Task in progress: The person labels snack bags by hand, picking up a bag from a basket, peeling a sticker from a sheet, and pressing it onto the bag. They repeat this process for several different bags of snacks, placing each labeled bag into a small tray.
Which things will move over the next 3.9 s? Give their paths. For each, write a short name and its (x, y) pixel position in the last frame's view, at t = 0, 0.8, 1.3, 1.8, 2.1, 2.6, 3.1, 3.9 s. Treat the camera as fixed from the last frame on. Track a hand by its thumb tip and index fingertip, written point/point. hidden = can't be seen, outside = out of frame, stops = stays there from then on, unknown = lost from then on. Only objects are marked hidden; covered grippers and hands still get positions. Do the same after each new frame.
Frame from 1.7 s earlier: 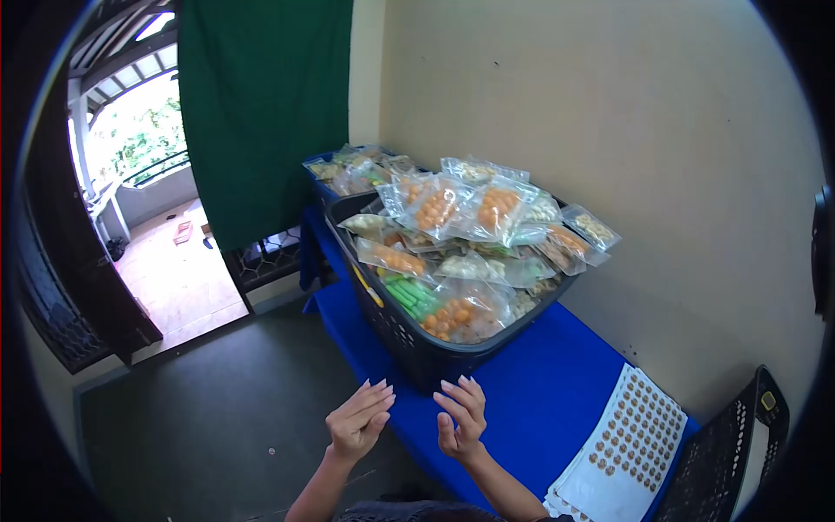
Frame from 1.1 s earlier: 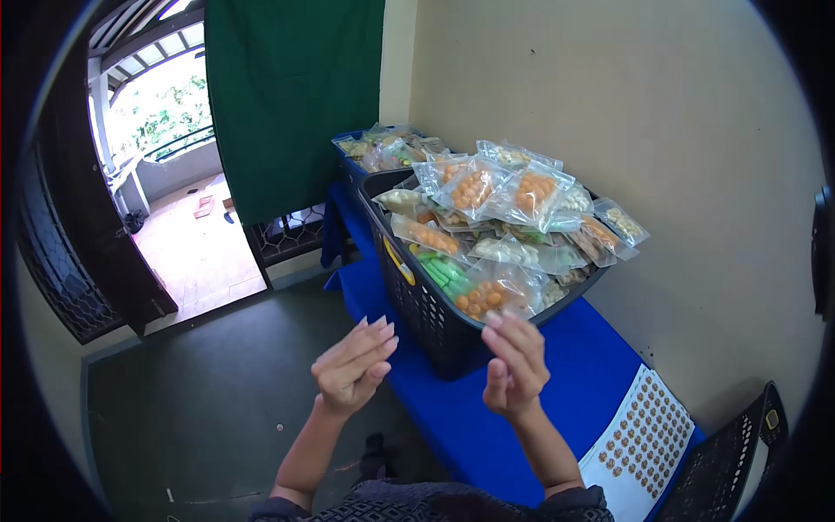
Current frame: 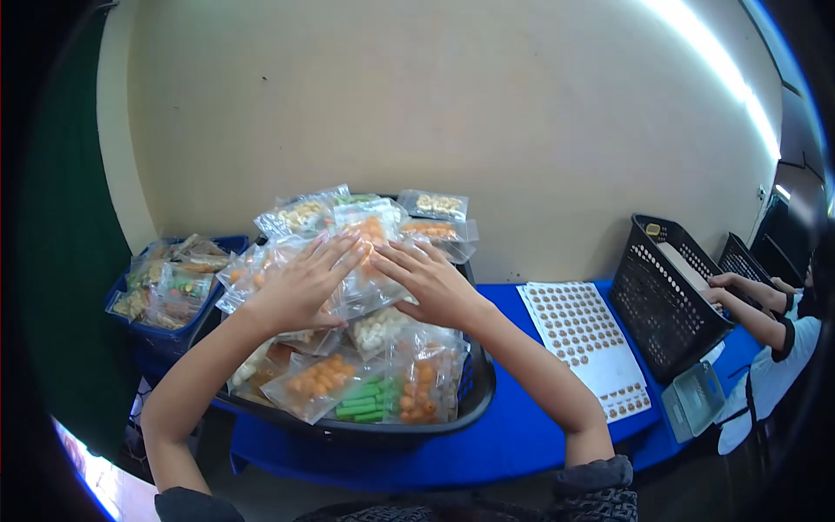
clear bag of orange ball snacks: (369, 251) (564, 251) (768, 345) (759, 340) (732, 283) (574, 260) (551, 302) (654, 269)
round brown logo sticker: hidden hidden hidden hidden hidden (592, 355) (583, 358) (687, 280)
left hand: (343, 327)/(362, 251) (617, 258)/(618, 236) (767, 376)/(771, 354) (757, 360)/(756, 348) (738, 296)/(735, 287) (615, 274)/(598, 265) (598, 313)/(582, 305) (684, 295)/(673, 274)
right hand: (396, 302)/(377, 261) (626, 337)/(625, 281) (785, 374)/(786, 353) (763, 359)/(764, 345) (741, 295)/(738, 286) (591, 345)/(593, 344) (584, 357)/(585, 358) (688, 281)/(688, 281)

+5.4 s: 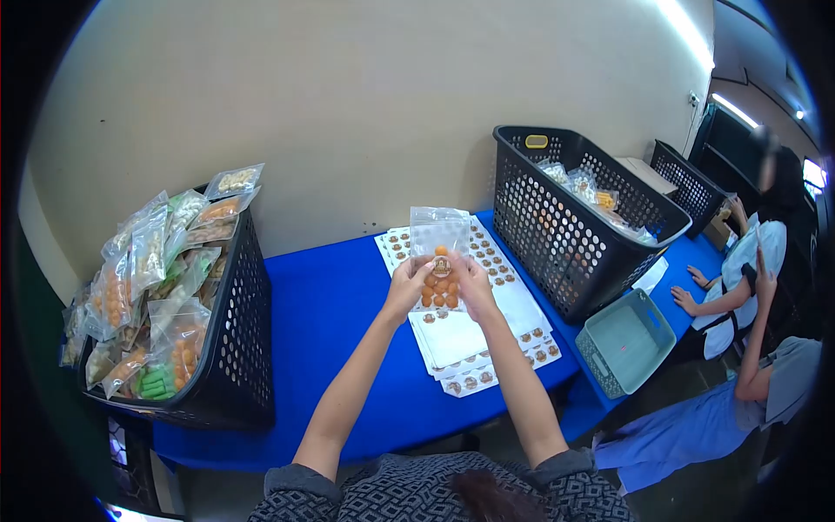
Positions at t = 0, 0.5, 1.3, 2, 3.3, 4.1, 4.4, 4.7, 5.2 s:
clear bag of orange ball snacks: (440, 261) (432, 248) (468, 297) (498, 296) (405, 332) (500, 313) (567, 366) (611, 407) (627, 448)
round brown logo sticker: (441, 266) (435, 263) (471, 316) (497, 312) hidden hidden hidden hidden (619, 462)
left hand: (434, 263)/(433, 259) (427, 252)/(427, 255) (447, 271)/(448, 276) (477, 286)/(475, 285) (403, 312)/(404, 309) (510, 337)/(502, 295) (564, 348)/(569, 348) (615, 418)/(608, 398) (625, 453)/(623, 441)
right hand: (452, 255)/(445, 259) (441, 252)/(434, 250) (472, 302)/(460, 288) (496, 278)/(491, 275) (418, 312)/(418, 306) (512, 338)/(500, 305) (588, 352)/(604, 330) (655, 383)/(638, 382) (634, 451)/(626, 451)

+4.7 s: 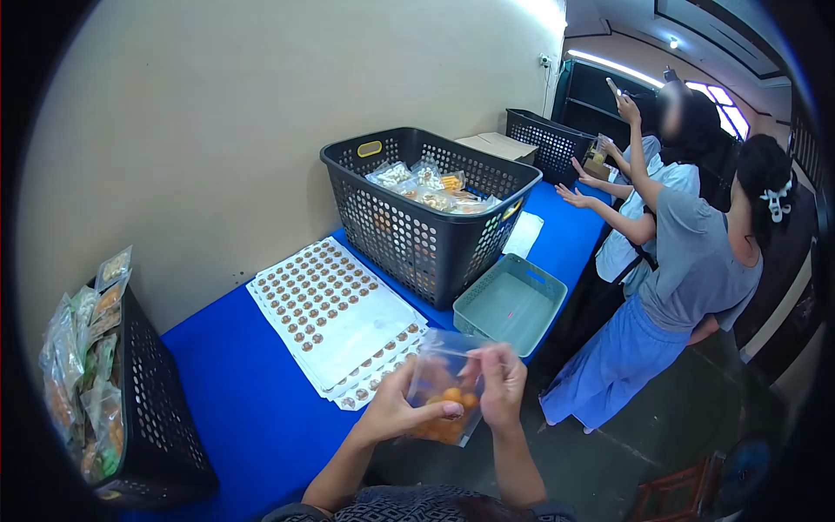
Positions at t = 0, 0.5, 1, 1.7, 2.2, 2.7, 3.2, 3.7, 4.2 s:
clear bag of orange ball snacks: (446, 389) (517, 416) (538, 402) (527, 286) (493, 320) stops
round brown logo sticker: hidden (516, 431) (537, 417) (524, 297) (493, 318) hidden hidden hidden hidden
left hand: (453, 398)/(445, 380) (513, 423)/(509, 410) (532, 376)/(533, 383) (516, 297)/(511, 288) (449, 303)/(432, 299) (411, 376)/(386, 383) outside unknown
right hand: (487, 354)/(470, 357) (521, 419)/(518, 419) (557, 382)/(545, 384) (524, 303)/(524, 295) (496, 315)/(508, 303) (482, 312)/(487, 307) (423, 409)/(413, 393) (333, 520)/(312, 505) (163, 445)/(151, 425)

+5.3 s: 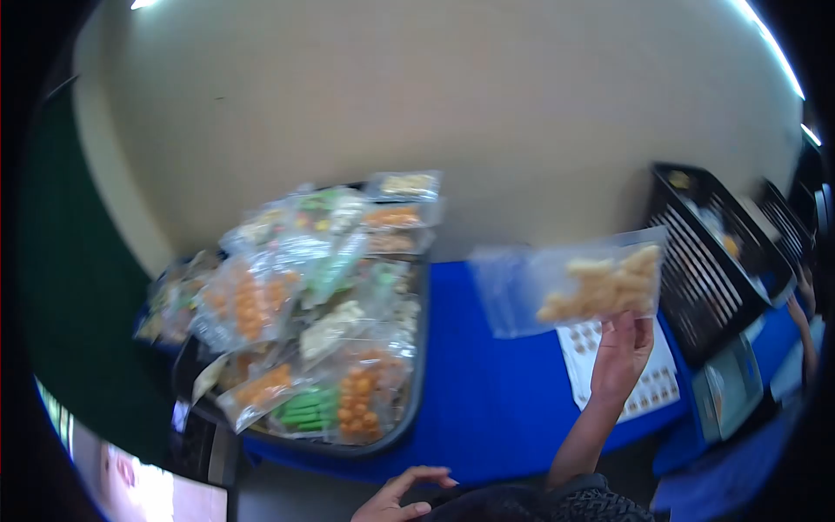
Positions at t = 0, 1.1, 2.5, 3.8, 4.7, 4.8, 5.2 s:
clear bag of beige curled snacks: (574, 283) (528, 390) (568, 405) (559, 439) (653, 338) (652, 338) (641, 348)
round brown logo sticker: hidden (595, 342) (658, 323) (604, 344) (650, 356) (648, 356) (633, 367)
left hand: (436, 515)/(452, 476) (535, 417)/(521, 398) (575, 426)/(560, 408) (573, 449)/(554, 440) (640, 358)/(638, 346) (639, 356)/(636, 345) (635, 371)/(626, 361)
right hand: (622, 318)/(629, 294) (598, 348)/(604, 342) (683, 340)/(677, 343) (610, 338)/(604, 342) (662, 352)/(661, 350) (660, 354)/(659, 353) (647, 368)/(647, 369)

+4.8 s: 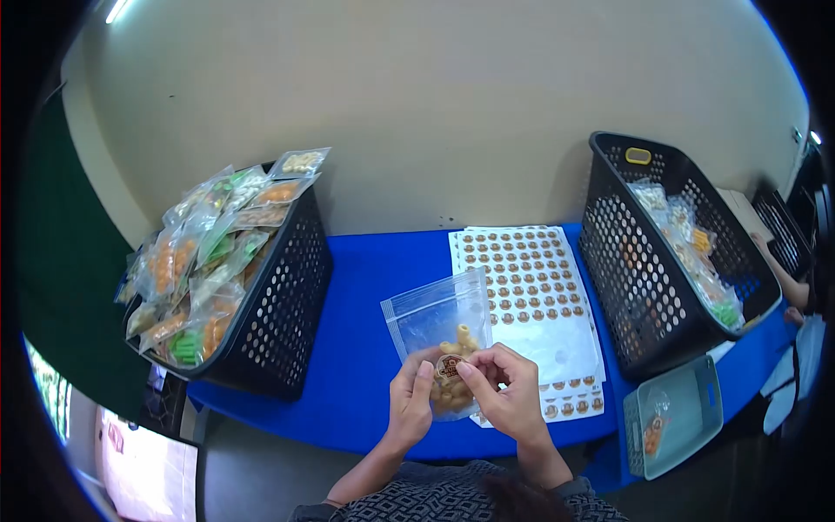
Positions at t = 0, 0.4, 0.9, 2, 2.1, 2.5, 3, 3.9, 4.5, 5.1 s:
clear bag of beige curled snacks: (444, 345) (430, 353) (470, 409) outside outside outside (687, 501) (703, 416) (729, 436) (729, 443)
round brown logo sticker: (450, 367) (432, 373) (462, 422) hidden hidden outside (689, 507) hidden hidden hidden
left hand: (426, 363)/(443, 348) (425, 379)/(430, 363) (449, 425)/(458, 407) outside outside outside (701, 486)/(706, 480) (702, 396)/(703, 392) (723, 442)/(725, 437) (730, 440)/(721, 450)
right hand: (462, 369)/(466, 367) (438, 381)/(442, 381) (464, 427)/(464, 423) outside outside outside (702, 484)/(705, 487) (707, 426)/(709, 422) (738, 430)/(741, 414) (732, 433)/(738, 429)

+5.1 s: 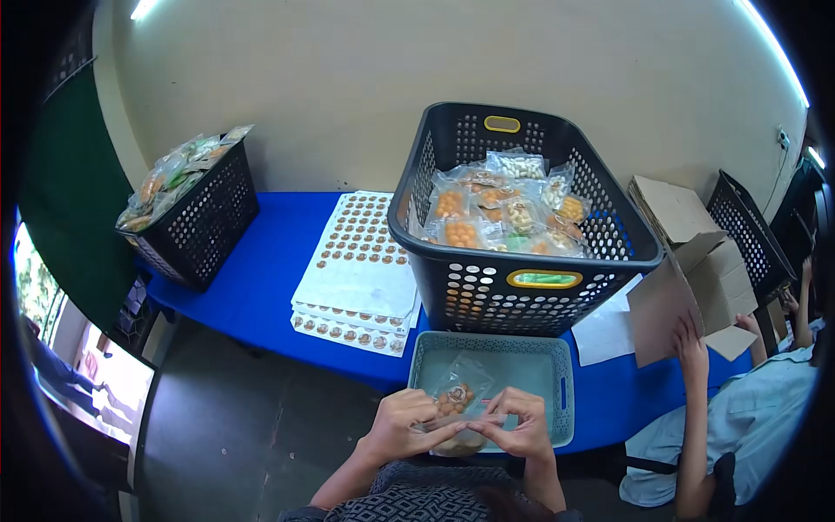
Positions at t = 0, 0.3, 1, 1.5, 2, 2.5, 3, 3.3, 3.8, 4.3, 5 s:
clear bag of orange ball snacks: (458, 389) (458, 389) (458, 389) (460, 387) (462, 385) (454, 393) (467, 391) (478, 396) (479, 409) (479, 409) hidden
clear bag of beige curled snacks: (459, 432) (476, 419) (547, 416) (532, 387) (543, 381) (511, 391) (515, 393) (521, 396) (505, 402) (397, 453) hidden
round brown logo sticker: (459, 393) (459, 393) hidden hidden (456, 393) (451, 400) (469, 400) (478, 402) hidden hidden hidden
round brown logo sticker: hidden hidden (492, 440) (494, 407) (527, 390) hidden hidden hidden hidden hidden hidden
left hand: (460, 428)/(431, 428) (459, 412)/(456, 408) (478, 409)/(475, 392) (494, 411)/(490, 403) (461, 420)/(469, 406) (455, 436)/(461, 411) (482, 430)/(483, 402) (488, 430)/(491, 407) (443, 430)/(414, 369) (229, 440)/(173, 411) (144, 380)/(113, 375)
right hand: (474, 423)/(493, 425) (497, 425)/(510, 428) (497, 411)/(493, 409) (501, 401)/(502, 400) (531, 383)/(536, 380) (490, 433)/(487, 405) (489, 428)/(495, 399) (501, 424)/(510, 394) (482, 402)/(499, 372) unknown

